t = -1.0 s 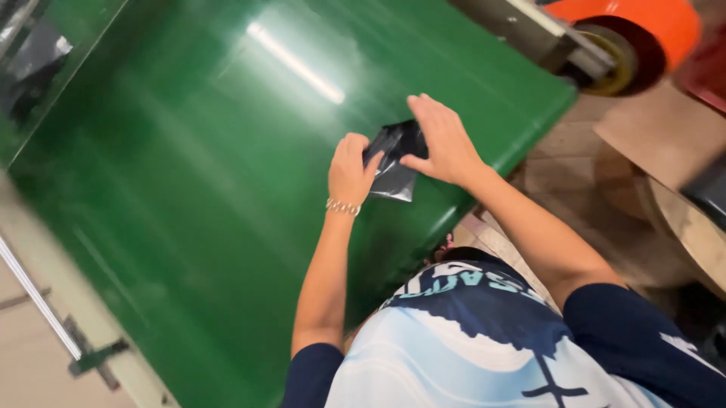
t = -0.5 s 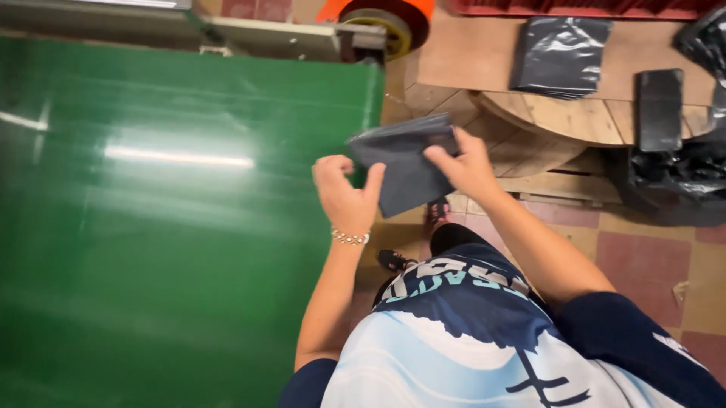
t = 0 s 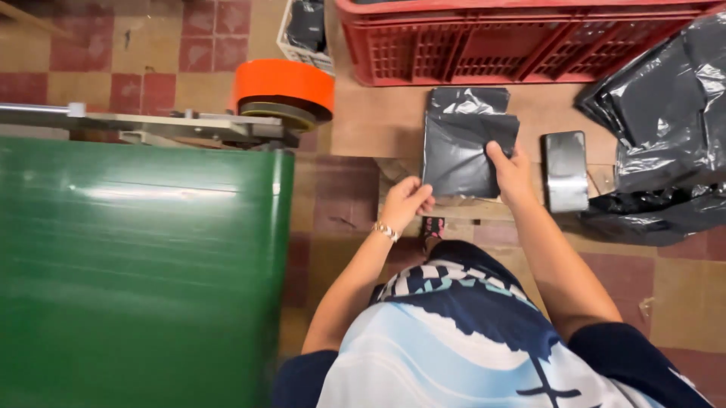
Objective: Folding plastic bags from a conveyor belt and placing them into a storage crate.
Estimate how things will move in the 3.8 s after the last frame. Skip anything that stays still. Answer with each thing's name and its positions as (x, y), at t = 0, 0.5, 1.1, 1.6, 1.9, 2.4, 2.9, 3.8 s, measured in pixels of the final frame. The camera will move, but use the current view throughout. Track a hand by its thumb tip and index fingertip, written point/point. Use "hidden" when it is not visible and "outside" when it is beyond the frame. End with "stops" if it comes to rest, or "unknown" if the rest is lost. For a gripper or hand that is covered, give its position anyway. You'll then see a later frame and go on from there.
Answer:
folded black plastic bag: (467, 154) (472, 114) (472, 113) (466, 119) (465, 121) (458, 141) outside hidden
stack of folded black plastic bags: (467, 111) (468, 116) (469, 122) (464, 127) (464, 126) (453, 144) outside outside
left hand: (428, 188)/(427, 191) (447, 135)/(431, 124) (483, 124)/(467, 88) (480, 126)/(468, 91) (455, 101)/(422, 104) (450, 129)/(411, 116) outside (375, 178)/(373, 176)
right hand: (488, 139)/(492, 138) (486, 104)/(486, 107) (492, 105)/(500, 98) (491, 115)/(499, 107) (482, 117)/(491, 106) (463, 133)/(476, 115) outside outside

